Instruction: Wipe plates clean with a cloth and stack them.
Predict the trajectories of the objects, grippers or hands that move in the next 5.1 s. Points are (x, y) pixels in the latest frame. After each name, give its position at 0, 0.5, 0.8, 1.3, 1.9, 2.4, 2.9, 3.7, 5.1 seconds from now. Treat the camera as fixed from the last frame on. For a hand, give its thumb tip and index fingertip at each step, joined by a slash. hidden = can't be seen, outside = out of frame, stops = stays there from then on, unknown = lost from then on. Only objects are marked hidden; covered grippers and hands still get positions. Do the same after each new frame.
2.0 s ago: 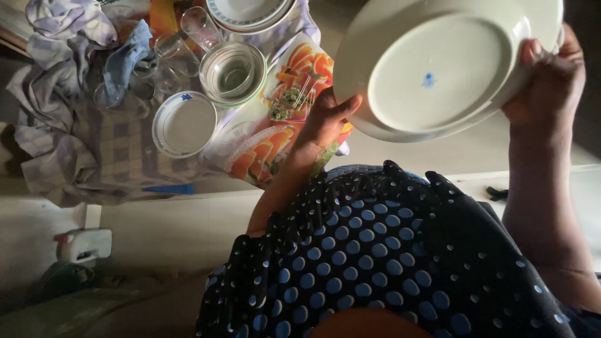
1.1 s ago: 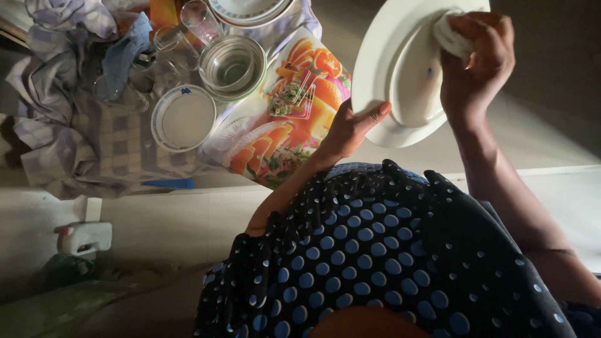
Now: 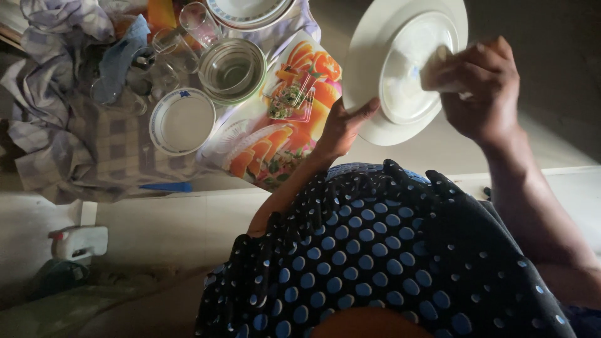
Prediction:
white plate with pale orange floral rim: (407, 62) (409, 62) (401, 58) (414, 67) (398, 57) (402, 60) (401, 63) (386, 53) (384, 51)
small crumpled white cloth: (436, 70) (449, 52) (414, 106) (442, 39) (413, 115) (410, 90) (364, 79) (456, 47) (345, 83)
left hand: (376, 106)/(380, 96) (377, 108)/(382, 112) (373, 101)/(373, 94) (387, 113)/(392, 99) (369, 115)/(374, 102) (372, 108)/(376, 107) (374, 110)/(374, 97) (357, 109)/(362, 96) (323, 89)/(346, 75)
right hand: (441, 67)/(435, 83) (457, 68)/(450, 62) (413, 110)/(412, 106) (429, 51)/(442, 26) (411, 122)/(411, 119) (407, 105)/(405, 97) (384, 103)/(362, 90) (452, 58)/(451, 42) (347, 87)/(334, 84)

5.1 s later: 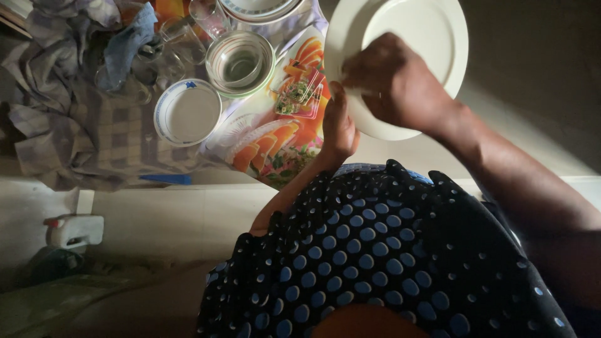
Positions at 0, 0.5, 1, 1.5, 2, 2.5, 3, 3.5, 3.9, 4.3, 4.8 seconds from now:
white plate with pale orange floral rim: (398, 53) (392, 44) (404, 50) (420, 59) (403, 50) (419, 65) (406, 65) (389, 49) (398, 54) (407, 64) (392, 64)
small crumpled white cloth: (357, 83) (409, 117) (511, 74) (501, 50) (416, 129) (369, 58) (467, 14) (426, 118) (455, 60) (415, 48) (401, 128)
left hand: (334, 88)/(358, 75) (325, 80)/(338, 68) (334, 80)/(349, 63) (359, 87)/(370, 79) (352, 83)/(359, 72) (375, 103)/(382, 95) (355, 111)/(363, 93) (344, 83)/(351, 69) (351, 88)/(360, 81) (361, 99)/(369, 90) (349, 98)/(352, 89)
right hand: (358, 87)/(346, 82) (410, 122)/(401, 124) (514, 84)/(506, 78) (496, 58)/(499, 52) (414, 133)/(418, 122) (387, 83)/(370, 73) (476, 23)/(462, 12) (414, 126)/(425, 115) (437, 85)/(446, 66) (414, 69)/(404, 44) (393, 132)/(392, 132)

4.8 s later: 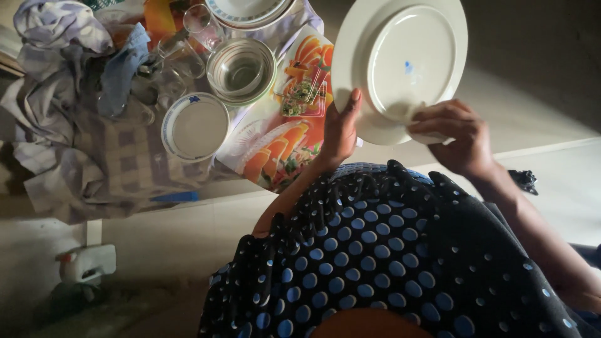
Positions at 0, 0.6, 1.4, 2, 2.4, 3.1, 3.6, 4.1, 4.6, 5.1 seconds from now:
white plate with pale orange floral rim: (401, 63) (420, 85) (422, 71) (452, 75) (478, 84) (492, 83) (518, 102) (504, 107) (511, 106) (533, 121)
small crumpled white cloth: (421, 126) (377, 84) (467, 121) (445, 147) (456, 106) (539, 154) outside (480, 99) (535, 98) (525, 182)
left hand: (361, 102)/(362, 92) (377, 115)/(385, 111) (372, 101)/(377, 92) (403, 103)/(405, 93) (422, 109)/(425, 98) (420, 103)/(430, 90) (443, 107)/(452, 108) (442, 117)/(449, 116) (443, 111)/(452, 111) (472, 122)/(477, 121)
right hand: (413, 131)/(413, 131) (394, 97)/(375, 86) (458, 123)/(468, 116) (440, 161)/(444, 144) (452, 109)/(447, 97) (520, 154)/(527, 146) outside (492, 102)/(482, 86) (531, 104)/(538, 88) (507, 187)/(520, 170)

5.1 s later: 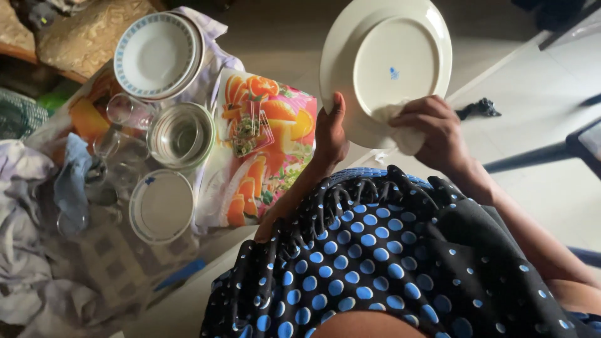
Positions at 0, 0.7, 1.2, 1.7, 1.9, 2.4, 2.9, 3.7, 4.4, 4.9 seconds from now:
white plate with pale orange floral rim: (387, 72) (432, 70) (512, 27) (493, 54) (506, 44) (534, 59) (529, 41) (529, 12) (556, 25) outside
small crumpled white cloth: (402, 129) (512, 87) (581, 81) (482, 101) (491, 94) (548, 3) (488, 80) (532, 50) (548, 132) outside
left hand: (340, 98)/(351, 93) (352, 90)/(374, 79) (397, 73)/(378, 45) (432, 94)/(436, 80) (435, 95)/(439, 92) (443, 112)/(452, 112) (441, 90)/(444, 93) (441, 63)/(441, 57) (466, 74)/(459, 72) (515, 102)/(507, 96)
right hand: (394, 139)/(390, 122) (508, 80)/(481, 61) (513, 80)/(526, 68) (482, 112)/(476, 92) (498, 123)/(488, 102) (550, 24)/outside (492, 103)/(482, 88) (530, 66)/(528, 58) (564, 139)/(556, 134) outside

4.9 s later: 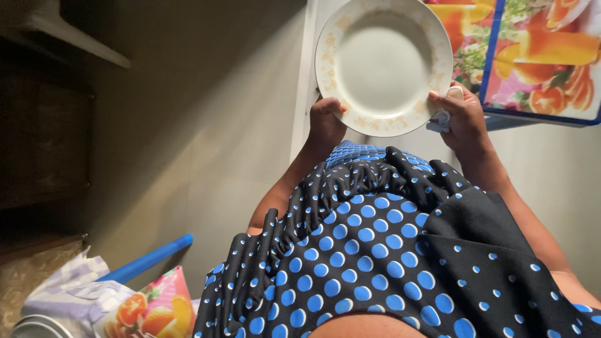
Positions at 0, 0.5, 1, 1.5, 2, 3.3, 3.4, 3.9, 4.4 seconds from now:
white plate with pale orange floral rim: (384, 65) outside outside outside outside outside stops
small crumpled white cloth: (444, 111) (473, 87) (473, 81) (485, 66) (480, 74) (498, 52) (480, 37) (457, 28) (471, 67)
left hand: (353, 113)/(342, 115) (366, 51)/(366, 40) (382, 49)/(381, 40) (394, 40)/(396, 38) (398, 49)/(396, 46) (433, 66)/(440, 37) (434, 72)/(444, 46) (433, 82)/(442, 60) (436, 86)/(445, 58)
right hand: (434, 93)/(436, 84) (462, 71)/(469, 62) (461, 68)/(470, 64) (467, 65)/(473, 63) (465, 72)/(470, 69) (493, 61)/(502, 51) (487, 45)/(488, 40) (461, 34)/(456, 35) (477, 71)/(472, 66)

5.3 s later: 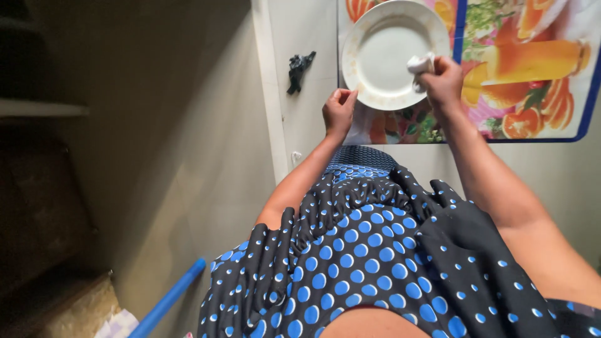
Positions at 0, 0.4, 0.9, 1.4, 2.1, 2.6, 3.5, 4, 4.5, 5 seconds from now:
small crumpled white cloth: (420, 69) (416, 37) (389, 52) (374, 101) (386, 119) (350, 146) (193, 287) outside outside outside
left hand: (356, 91)/(353, 96) (354, 87)/(349, 84) (359, 94)/(357, 93) (351, 94)/(349, 92) (384, 122)/(394, 112) (344, 145)/(351, 135) (183, 307)/(171, 282) outside outside outside
right hand: (418, 76)/(418, 63) (420, 42)/(420, 31) (402, 57)/(393, 50) (383, 104)/(379, 98) (379, 136)/(384, 125) (351, 166)/(353, 135) (194, 290)/(176, 272) outside outside outside

